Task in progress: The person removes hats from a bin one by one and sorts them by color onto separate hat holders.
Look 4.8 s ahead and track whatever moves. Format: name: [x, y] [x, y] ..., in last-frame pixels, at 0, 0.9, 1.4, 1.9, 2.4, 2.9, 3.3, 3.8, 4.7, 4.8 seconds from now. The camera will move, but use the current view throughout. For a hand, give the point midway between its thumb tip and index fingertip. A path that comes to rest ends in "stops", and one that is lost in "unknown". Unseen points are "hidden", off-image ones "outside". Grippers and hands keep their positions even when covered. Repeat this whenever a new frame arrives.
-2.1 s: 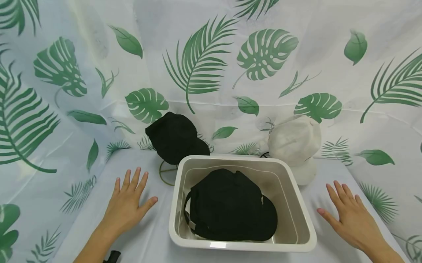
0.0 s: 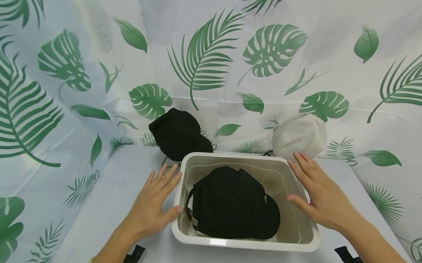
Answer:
plain black baseball cap: [233, 202] [233, 202] [233, 202] [233, 202] [233, 202] [232, 203] [232, 203] [234, 203] [240, 198] [241, 197]
right hand: [294, 178] [267, 183] [256, 187] [251, 186] [245, 188] [247, 188] [247, 187] [250, 183] [263, 174] [265, 172]

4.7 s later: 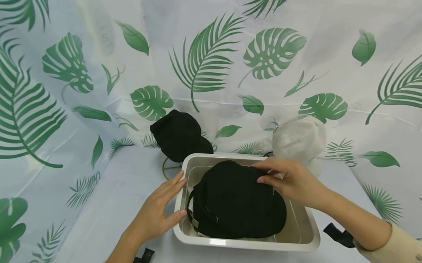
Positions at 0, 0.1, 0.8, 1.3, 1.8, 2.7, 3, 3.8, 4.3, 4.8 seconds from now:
plain black baseball cap: [241, 199] [241, 197] [244, 177] [240, 164] [232, 141] [203, 109] [191, 110] [183, 127] [181, 132] [179, 133]
right hand: [264, 175] [265, 173] [270, 149] [267, 135] [257, 111] [221, 80] [207, 82] [195, 102] [190, 111] [190, 115]

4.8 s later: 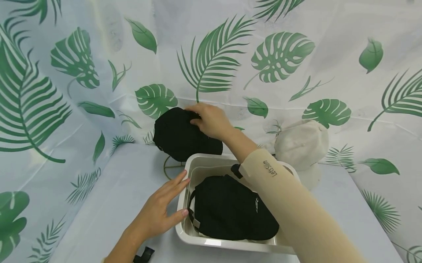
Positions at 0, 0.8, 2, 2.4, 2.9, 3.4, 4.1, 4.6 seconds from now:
right hand: [196, 114] [219, 108] [258, 156] [257, 175] [249, 188] stops

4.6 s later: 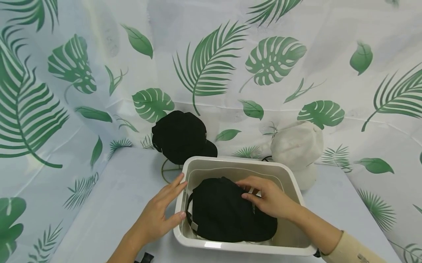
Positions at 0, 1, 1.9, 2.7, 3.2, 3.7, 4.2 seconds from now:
black baseball cap with white logo: [231, 210] [232, 211] [235, 207] [239, 199] [242, 194] [246, 187] [248, 179]
right hand: [246, 190] [249, 191] [256, 187] [265, 178] [270, 172] [276, 165] [279, 158]

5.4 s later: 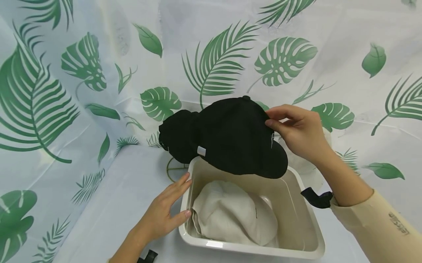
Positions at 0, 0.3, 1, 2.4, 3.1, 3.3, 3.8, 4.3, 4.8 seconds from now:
black baseball cap with white logo: [239, 138] [229, 132] [204, 123] [193, 133] [190, 135] stops
right hand: [273, 120] [259, 114] [232, 102] [216, 114] [217, 120] [218, 122] [224, 118] [236, 120] [249, 128]

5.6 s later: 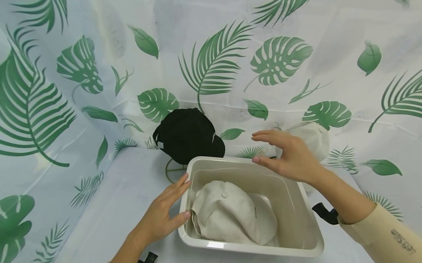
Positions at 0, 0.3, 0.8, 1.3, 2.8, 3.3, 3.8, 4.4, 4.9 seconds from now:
right hand: [260, 150] [263, 163] [263, 180] [255, 192] [247, 203] [248, 199] [250, 201] [254, 198] [260, 195]

